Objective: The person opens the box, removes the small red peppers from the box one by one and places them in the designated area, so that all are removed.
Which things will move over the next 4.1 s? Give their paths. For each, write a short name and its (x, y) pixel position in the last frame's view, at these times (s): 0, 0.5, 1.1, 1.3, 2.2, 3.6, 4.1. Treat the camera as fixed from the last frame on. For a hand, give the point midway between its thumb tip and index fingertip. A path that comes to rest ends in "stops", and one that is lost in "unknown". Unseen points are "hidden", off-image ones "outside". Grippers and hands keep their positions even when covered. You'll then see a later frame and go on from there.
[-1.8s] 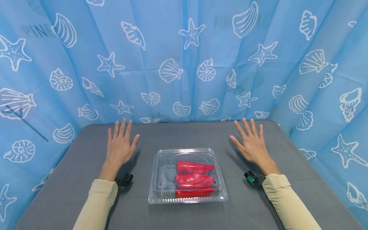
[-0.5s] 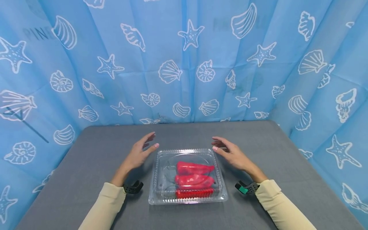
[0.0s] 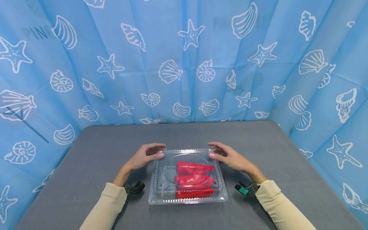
clear plastic clamshell box: (187, 177) (187, 177) (188, 177) (188, 177) (188, 175) (185, 172) (184, 170)
left hand: (167, 151) (168, 153) (167, 153) (165, 153) (162, 156) (164, 154) (163, 152)

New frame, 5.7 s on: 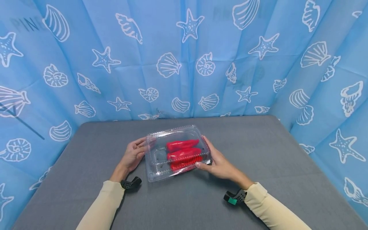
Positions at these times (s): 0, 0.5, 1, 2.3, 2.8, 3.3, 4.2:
clear plastic clamshell box: (178, 155) (177, 155) (177, 154) (185, 171) (185, 172) (186, 172) (185, 168)
left hand: (153, 142) (153, 141) (153, 142) (165, 155) (165, 156) (165, 155) (164, 151)
right hand: (203, 150) (205, 148) (206, 148) (217, 133) (214, 139) (213, 143) (213, 139)

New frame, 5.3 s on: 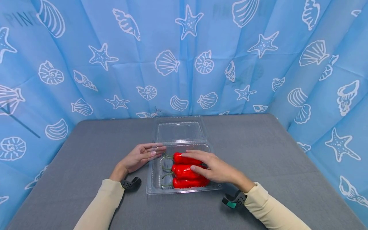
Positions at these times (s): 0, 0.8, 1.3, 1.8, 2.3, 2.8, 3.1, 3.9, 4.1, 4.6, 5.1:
small red pepper: (190, 159) (191, 158) (194, 149) (204, 141) (217, 135) (223, 136) stops
right hand: (191, 163) (194, 162) (197, 155) (205, 145) (217, 134) (224, 134) stops

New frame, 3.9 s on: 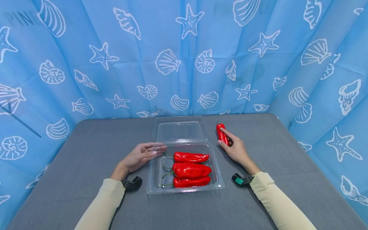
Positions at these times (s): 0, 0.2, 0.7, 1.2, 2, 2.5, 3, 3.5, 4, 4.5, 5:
small red pepper: (191, 170) (191, 170) (191, 170) (191, 170) (191, 170) (191, 170) (191, 170) (191, 170) (191, 171) (191, 168) (195, 160)
right hand: (224, 135) (224, 135) (224, 135) (226, 134) (229, 130) (213, 138) (200, 157) (193, 171) (193, 174) (193, 170) (196, 164)

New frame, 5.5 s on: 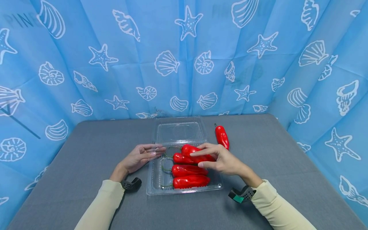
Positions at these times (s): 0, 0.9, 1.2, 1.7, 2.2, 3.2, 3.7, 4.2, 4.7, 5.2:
small red pepper: (199, 155) (215, 138) (223, 136) (232, 134) (235, 136) (233, 138) stops
right hand: (199, 161) (215, 139) (222, 134) (232, 131) (235, 134) (234, 134) (233, 134) (234, 134) (236, 131) (228, 130)

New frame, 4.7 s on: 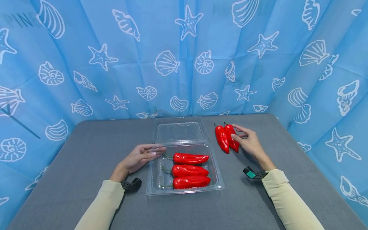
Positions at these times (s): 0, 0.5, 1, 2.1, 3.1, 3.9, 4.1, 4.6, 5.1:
right hand: (236, 131) (229, 130) (217, 136) (194, 168) (189, 184) (189, 186) stops

